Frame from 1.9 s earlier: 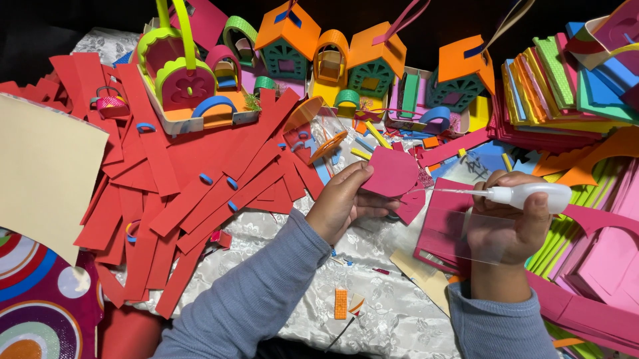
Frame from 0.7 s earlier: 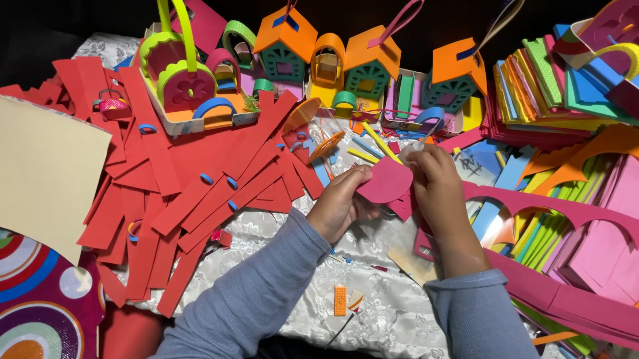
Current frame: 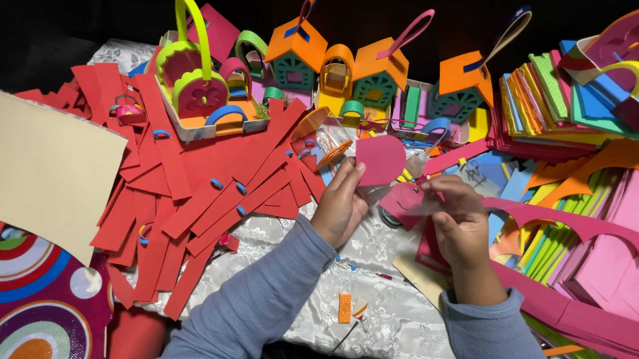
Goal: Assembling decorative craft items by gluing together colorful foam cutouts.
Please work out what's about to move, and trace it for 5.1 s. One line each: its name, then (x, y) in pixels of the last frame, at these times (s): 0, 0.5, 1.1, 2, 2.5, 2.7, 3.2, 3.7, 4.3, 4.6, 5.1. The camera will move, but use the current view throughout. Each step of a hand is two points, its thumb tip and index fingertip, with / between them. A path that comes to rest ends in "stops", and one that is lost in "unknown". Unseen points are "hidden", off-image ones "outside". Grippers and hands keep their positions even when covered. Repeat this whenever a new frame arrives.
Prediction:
rounded pink foam cutout: (380, 161) (395, 169) (400, 175) (397, 175) (392, 176) (392, 176) (391, 177) (389, 178) (385, 179) stops
clear plastic sheet: (424, 201) (409, 198) (411, 203) (406, 205) (402, 205) (401, 205) (399, 206) hidden hidden hidden hidden
left hand: (362, 164)/(372, 158) (386, 167)/(391, 171) (392, 174)/(395, 179) (380, 178)/(379, 148) (374, 177)/(371, 142) (376, 178)/(374, 140) (404, 212)/(377, 141) (409, 216)/(380, 142) (409, 213)/(381, 141) stops
right hand: (435, 209)/(435, 182) (447, 200)/(444, 195) (445, 196)/(444, 192) (434, 195)/(432, 192) (426, 199)/(426, 194) (426, 199)/(427, 194) (422, 200)/(422, 197) (414, 203)/(417, 200) (406, 209)/(407, 205) (401, 211)/(404, 208) (400, 212)/(406, 200)

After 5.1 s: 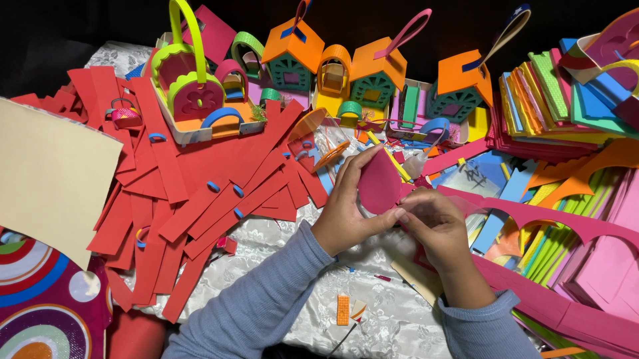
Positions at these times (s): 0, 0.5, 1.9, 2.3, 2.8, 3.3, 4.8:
rounded pink foam cutout: (380, 183) (385, 189) (392, 202) (392, 204) (388, 203) (387, 206) (390, 217)
left hand: (402, 213)/(379, 144) (408, 221)/(390, 149) (406, 237)/(405, 164) (408, 237)/(409, 169) (403, 233)/(402, 170) (405, 234)/(402, 177) (409, 240)/(412, 198)
right hand: (398, 214)/(404, 201) (433, 208)/(433, 200) (431, 212)/(432, 213) (425, 215)/(427, 216) (424, 216)/(426, 219) (422, 219)/(425, 221) (424, 218)/(435, 206)

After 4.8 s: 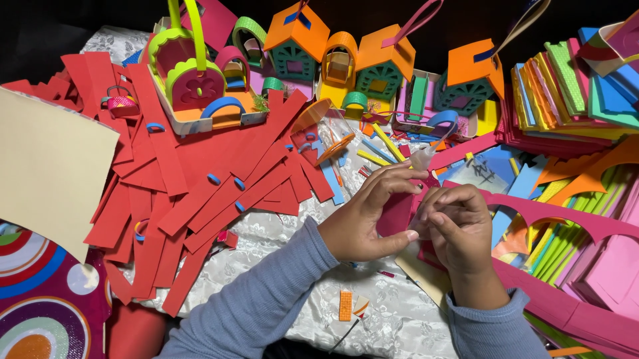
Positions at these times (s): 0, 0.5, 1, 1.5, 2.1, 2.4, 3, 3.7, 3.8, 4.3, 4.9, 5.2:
left hand: (417, 238)/(420, 194) (417, 238)/(424, 195) (417, 238)/(423, 194) (415, 238)/(421, 195) (414, 229)/(416, 203) (412, 226)/(412, 206) (410, 221)/(438, 187) (410, 224)/(431, 199) (412, 224)/(429, 199) (411, 224)/(413, 193) (409, 221)/(403, 205) (407, 219)/(400, 207)
right hand: (431, 215)/(442, 202) (428, 213)/(440, 202) (428, 211)/(439, 201) (425, 211)/(437, 201) (420, 217)/(433, 208) (417, 217)/(430, 209) (417, 218)/(429, 210) (417, 218)/(430, 211) (418, 218)/(431, 210) (410, 222)/(423, 214) stops

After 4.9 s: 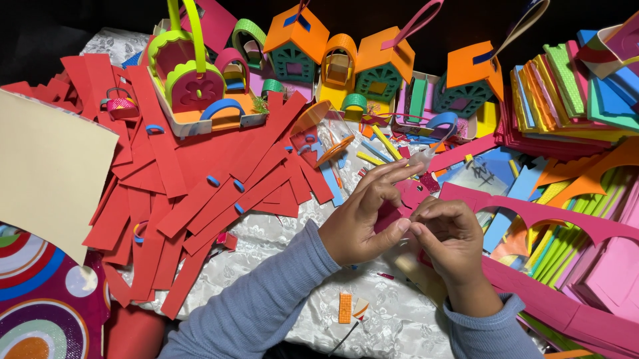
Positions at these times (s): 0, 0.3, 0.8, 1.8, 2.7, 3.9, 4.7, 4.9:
rounded pink foam cutout: (388, 216) (387, 217) (387, 216) (387, 223) (388, 221) (376, 202) stops
clear plastic sheet: hidden hidden hidden hidden hidden (414, 216) (402, 208) (402, 209)
left hand: (409, 224)/(402, 208) (407, 222)/(399, 210) (407, 219)/(398, 211) (408, 237)/(401, 212) (402, 233)/(401, 212) (390, 207)/(381, 194) (375, 181)/(361, 173) (377, 183)/(364, 176)
right hand: (411, 225)/(423, 218) (412, 225)/(423, 217) (410, 224)/(421, 216) (408, 227)/(419, 219) (411, 224)/(422, 216) (430, 245)/(469, 199) (378, 225)/(384, 206) (381, 222)/(382, 206)

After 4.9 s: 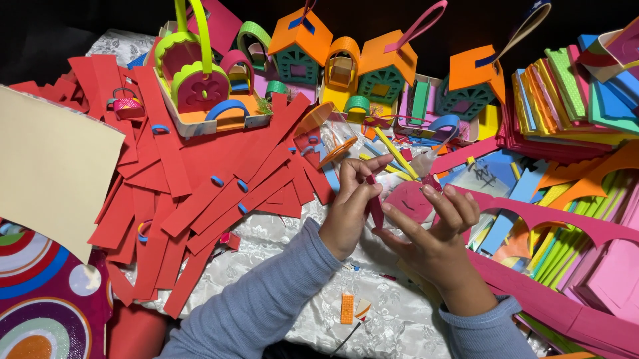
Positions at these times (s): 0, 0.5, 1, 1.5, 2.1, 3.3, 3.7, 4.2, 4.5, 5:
rounded pink foam cutout: (375, 204) (378, 208) (382, 210) (406, 198) (406, 204) (416, 213) (421, 218) (423, 220) (423, 223) (416, 216)
clear plastic sheet: (404, 209) (414, 209) (424, 210) (434, 210) (434, 210) (443, 214) (447, 210) (448, 211) (448, 212) (441, 227)
left hand: (380, 184)/(367, 177) (381, 187)/(369, 179) (386, 186)/(374, 178) (405, 223)/(410, 169) (393, 225)/(403, 173) (410, 232)/(404, 206) (404, 214)/(406, 214) (406, 221)/(410, 219) (405, 221)/(410, 223) (412, 242)/(400, 208)
right hand: (383, 223)/(384, 207) (385, 220)/(385, 202) (387, 221)/(388, 199) (403, 220)/(432, 194) (403, 228)/(424, 194) (428, 230)/(452, 213) (442, 225)/(451, 225) (443, 226)/(454, 226) (444, 228)/(456, 231) (442, 243)/(445, 222)

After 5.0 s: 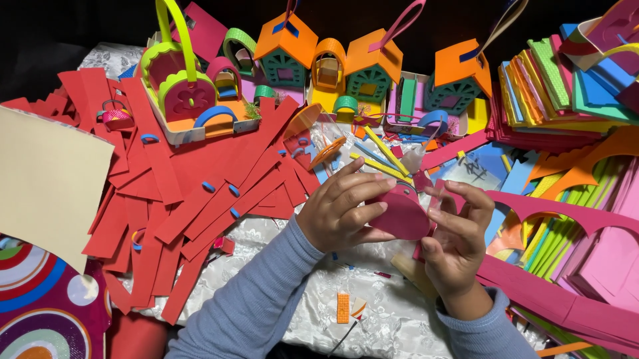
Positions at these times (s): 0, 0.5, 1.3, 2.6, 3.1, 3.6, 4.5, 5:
rounded pink foam cutout: (402, 213) (400, 211) (398, 204) (395, 226) (397, 232) (399, 209) (407, 204) (393, 223)
clear plastic sheet: (427, 223) (424, 235) (426, 221) (414, 257) (400, 265) (404, 242) (412, 238) (427, 230)
left hand: (400, 240)/(385, 206) (406, 240)/(383, 202) (401, 238)/(387, 192) (387, 265)/(391, 210) (376, 260)/(396, 219) (378, 228)/(396, 200) (382, 210)/(405, 193) (389, 264)/(392, 204)
right hand: (430, 239)/(432, 217) (438, 238)/(431, 206) (414, 233)/(425, 193) (429, 260)/(417, 213) (458, 294)/(427, 216) (423, 237)/(451, 184) (433, 250)/(459, 187) (447, 288)/(457, 205)

